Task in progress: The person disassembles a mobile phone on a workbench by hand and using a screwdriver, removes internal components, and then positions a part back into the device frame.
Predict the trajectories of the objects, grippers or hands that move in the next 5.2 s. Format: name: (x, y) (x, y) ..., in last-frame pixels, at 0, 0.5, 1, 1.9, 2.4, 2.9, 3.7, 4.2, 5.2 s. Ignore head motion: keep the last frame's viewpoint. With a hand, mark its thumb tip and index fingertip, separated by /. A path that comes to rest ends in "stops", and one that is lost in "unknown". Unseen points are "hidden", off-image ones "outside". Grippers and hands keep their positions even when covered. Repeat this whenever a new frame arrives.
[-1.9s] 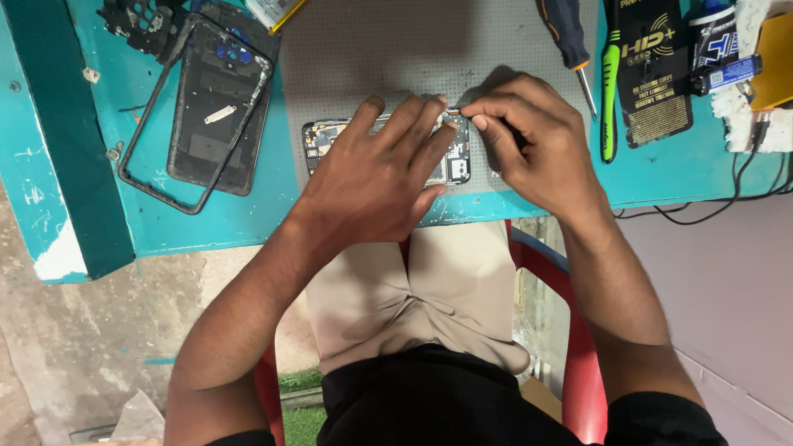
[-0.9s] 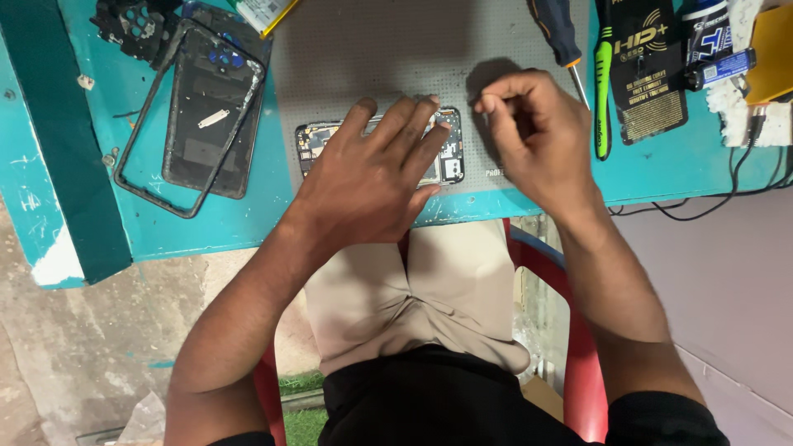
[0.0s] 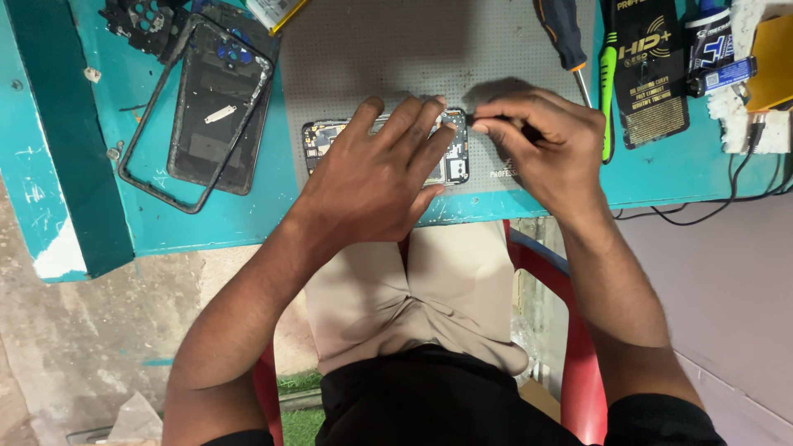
black and orange screwdriver: (567, 45) (567, 45) (567, 45) (567, 45) (567, 45) (567, 45) (634, 62) (579, 88) (559, 104)
right hand: (479, 122)/(483, 107) (470, 116)/(478, 77) (471, 113)/(485, 67) (500, 122)/(479, 112) (491, 128)/(471, 119) (527, 106)/(509, 92) (616, 89)/(629, 34) (536, 106)/(672, 46) (512, 118)/(633, 85)

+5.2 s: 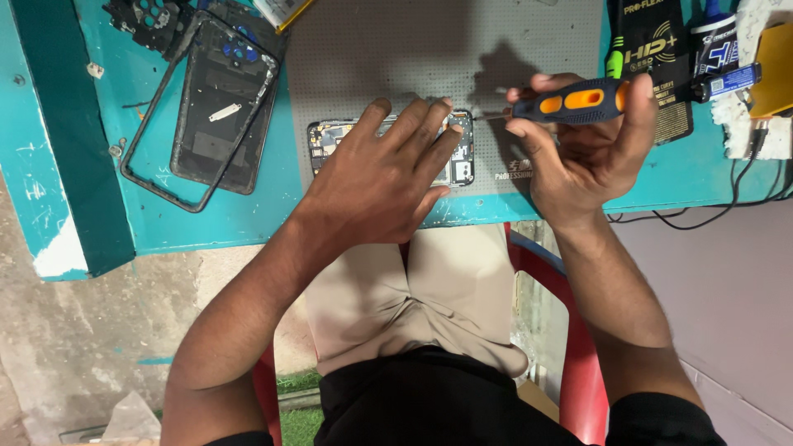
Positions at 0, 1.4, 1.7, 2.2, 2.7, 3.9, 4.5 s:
black and orange screwdriver: (566, 105) (521, 83) (524, 79) (513, 81) (400, 109) (537, 12) (535, 75)
right hand: (518, 119)/(643, 86) (486, 120)/(551, 45) (489, 117)/(552, 40) (489, 122)/(542, 51) (492, 100)/(510, 42) (515, 44)/outside (504, 107)/(594, 51)

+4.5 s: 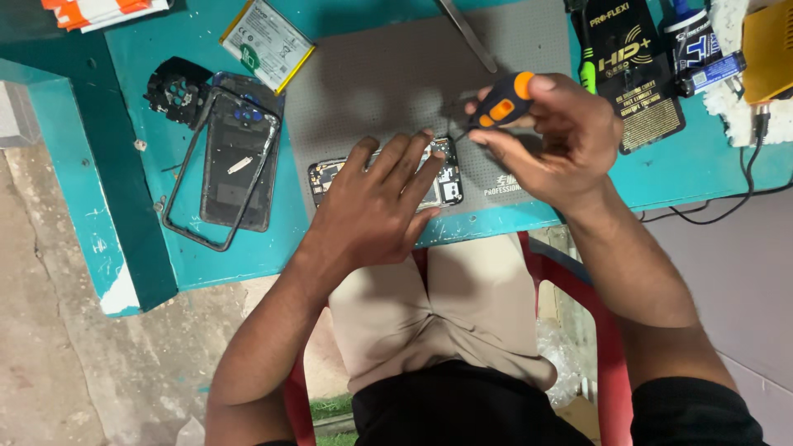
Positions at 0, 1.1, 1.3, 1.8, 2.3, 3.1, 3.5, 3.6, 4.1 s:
black and orange screwdriver: (496, 107) (465, 124) (476, 125) (475, 114) (450, 108) (469, 118) (468, 112) (463, 116) (461, 127)
right hand: (477, 136)/(535, 83) (450, 152)/(473, 102) (448, 160)/(487, 100) (458, 149)/(485, 87) (451, 149)/(459, 82) (446, 160)/(467, 83) (456, 135)/(477, 88) (449, 142)/(473, 88) (433, 156)/(468, 105)

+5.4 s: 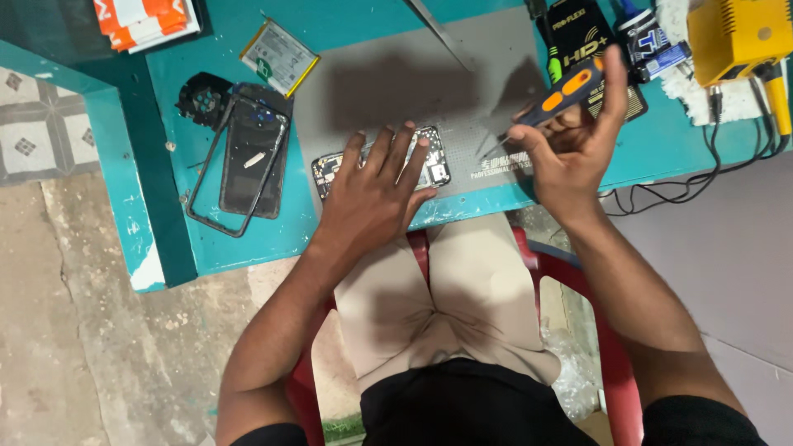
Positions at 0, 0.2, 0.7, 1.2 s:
black and orange screwdriver: (553, 102) (542, 105) (489, 85) (473, 80)
left hand: (433, 194)/(418, 137) (429, 193)/(413, 138) (386, 208)/(378, 134) (386, 199)/(378, 137)
right hand: (517, 130)/(611, 70) (513, 133)/(588, 67) (488, 133)/(504, 88) (484, 137)/(480, 111)

